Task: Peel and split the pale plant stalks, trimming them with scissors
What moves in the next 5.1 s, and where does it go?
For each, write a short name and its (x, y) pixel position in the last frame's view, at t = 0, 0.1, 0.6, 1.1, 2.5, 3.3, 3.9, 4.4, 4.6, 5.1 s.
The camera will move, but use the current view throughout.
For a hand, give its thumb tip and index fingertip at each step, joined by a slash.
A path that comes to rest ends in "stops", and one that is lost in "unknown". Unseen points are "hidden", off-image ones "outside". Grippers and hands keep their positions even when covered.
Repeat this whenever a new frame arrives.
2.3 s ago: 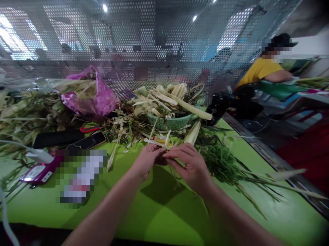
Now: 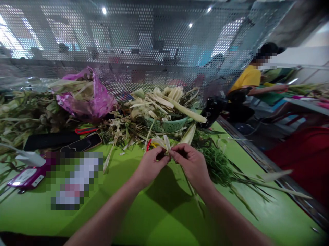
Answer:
pale folded husk strips: (168, 148) (168, 148) (168, 148) (168, 148) (170, 150) (166, 154) (164, 155) stops
left hand: (170, 157)/(171, 157) (170, 155)/(171, 156) (170, 152)/(170, 155) (171, 151)/(170, 155) (167, 156)/(166, 163) (164, 160)/(162, 165) (163, 163)/(162, 166) (164, 163)/(162, 167) (163, 165)/(161, 166) (162, 160)/(166, 157)
right hand: (171, 151)/(172, 151) (171, 151)/(171, 151) (170, 152)/(172, 154) (170, 153)/(172, 156) (175, 150)/(174, 146) (170, 157)/(167, 157) (170, 159)/(165, 160) (170, 159)/(166, 157) (170, 160)/(165, 160) (170, 157)/(167, 156)

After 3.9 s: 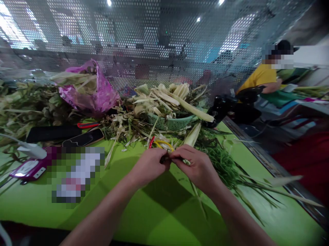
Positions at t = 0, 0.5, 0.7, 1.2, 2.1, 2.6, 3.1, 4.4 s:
left hand: (167, 161)/(165, 165) (168, 162)/(165, 166) (166, 164)/(165, 165) (166, 159)/(170, 155) (170, 156)/(171, 155) (170, 158)/(172, 157) (173, 156)/(173, 153) (172, 157)/(171, 154)
right hand: (174, 158)/(169, 159) (175, 158)/(170, 156) (175, 159)/(170, 159) (175, 156)/(172, 155) (177, 152)/(175, 151) (177, 154)/(175, 153) (177, 153)/(176, 149) (177, 154)/(177, 151)

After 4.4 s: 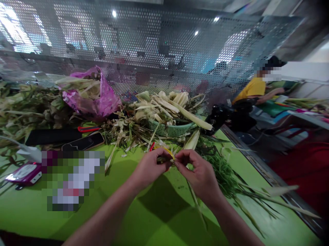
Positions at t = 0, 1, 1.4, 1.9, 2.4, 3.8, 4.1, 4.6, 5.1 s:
pale folded husk strips: (173, 161) (174, 160) (172, 152) (175, 156) stops
left hand: (172, 164)/(172, 161) (175, 163)/(172, 161) (169, 152)/(163, 153) (174, 158)/(168, 157) (167, 158)/(166, 157) (173, 158)/(171, 157) (172, 159)/(169, 158) (173, 162)/(168, 160) (173, 164)/(168, 156)
right hand: (177, 161)/(177, 158) (177, 160)/(179, 154) (179, 155)/(181, 158) (179, 154)/(178, 156) (176, 155)/(175, 155) (177, 157)/(177, 157) (179, 154)/(177, 159) (176, 156)/(177, 161) (174, 156)/(176, 163)

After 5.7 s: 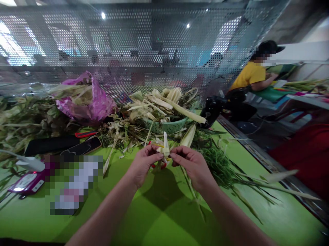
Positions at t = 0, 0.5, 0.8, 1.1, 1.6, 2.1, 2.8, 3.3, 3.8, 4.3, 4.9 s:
pale folded husk strips: (166, 150) (165, 151) (166, 152) (166, 152) (165, 152) (165, 153) (168, 157) (165, 155) (166, 158) (169, 155) (162, 150)
left hand: (165, 155)/(162, 150) (166, 155)/(161, 151) (165, 156)/(163, 150) (167, 156)/(167, 152) (166, 153)/(166, 151) (167, 154)/(166, 153) (173, 165)/(172, 162) (166, 166)/(163, 167) (174, 172)/(171, 173) (171, 158)/(173, 157) (166, 153)/(167, 149)
right hand: (170, 154)/(170, 154) (169, 156)/(168, 155) (170, 156)/(170, 158) (171, 156)/(171, 159) (172, 155)/(172, 158) (169, 154)/(170, 158) (172, 152)/(174, 154) (167, 159)/(167, 159) (168, 154)/(169, 155) (173, 148)/(172, 148) (165, 157)/(167, 163)

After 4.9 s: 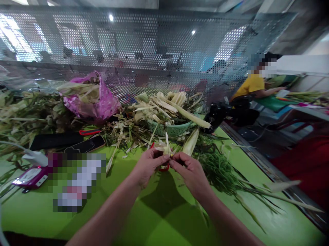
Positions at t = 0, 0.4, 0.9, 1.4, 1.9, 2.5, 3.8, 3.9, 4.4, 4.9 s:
pale folded husk strips: (168, 152) (168, 152) (170, 154) (170, 154) (174, 158) (170, 158) (173, 155) (171, 153) (169, 153) (167, 151)
left hand: (172, 155)/(172, 152) (170, 153)/(170, 151) (171, 153)/(172, 154) (171, 153)/(171, 157) (177, 161)/(177, 159) (175, 164)/(172, 164) (173, 156)/(174, 159) (173, 155)/(173, 157) (172, 153)/(169, 157) (168, 150)/(167, 152)
right hand: (170, 159)/(172, 166) (169, 164)/(173, 170) (175, 157)/(176, 162) (178, 157)/(179, 161) (179, 154)/(181, 156) (176, 156)/(176, 151) (178, 153)/(178, 154) (177, 153)/(178, 157) (173, 156)/(176, 163) (176, 154)/(176, 160)

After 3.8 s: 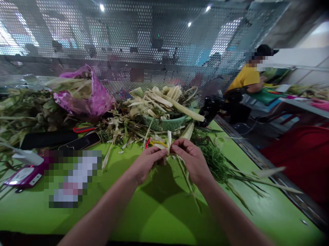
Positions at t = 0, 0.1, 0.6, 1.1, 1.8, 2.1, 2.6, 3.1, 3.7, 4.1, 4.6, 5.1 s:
pale folded husk strips: (168, 148) (166, 146) (164, 147) (162, 144) (162, 146) (165, 146) (169, 147) (170, 146) (163, 148) stops
left hand: (168, 149)/(169, 152) (168, 149)/(168, 150) (166, 146)/(164, 150) (163, 144)/(162, 146) (164, 146)/(164, 146) (167, 147)/(167, 145) (167, 151)/(171, 144) (168, 149)/(173, 146) (168, 151)/(171, 148) (167, 149)/(171, 154) (169, 154)/(165, 163) (167, 151)/(168, 147)
right hand: (173, 146)/(173, 147) (172, 146)/(173, 150) (168, 149)/(171, 156) (171, 147)/(171, 153) (169, 151)/(171, 156) (169, 151)/(171, 150) (167, 150)/(169, 149) (169, 150)/(171, 150) (166, 153)/(165, 149) (170, 150)/(169, 147) (172, 151)/(173, 151) (172, 147)/(171, 142)

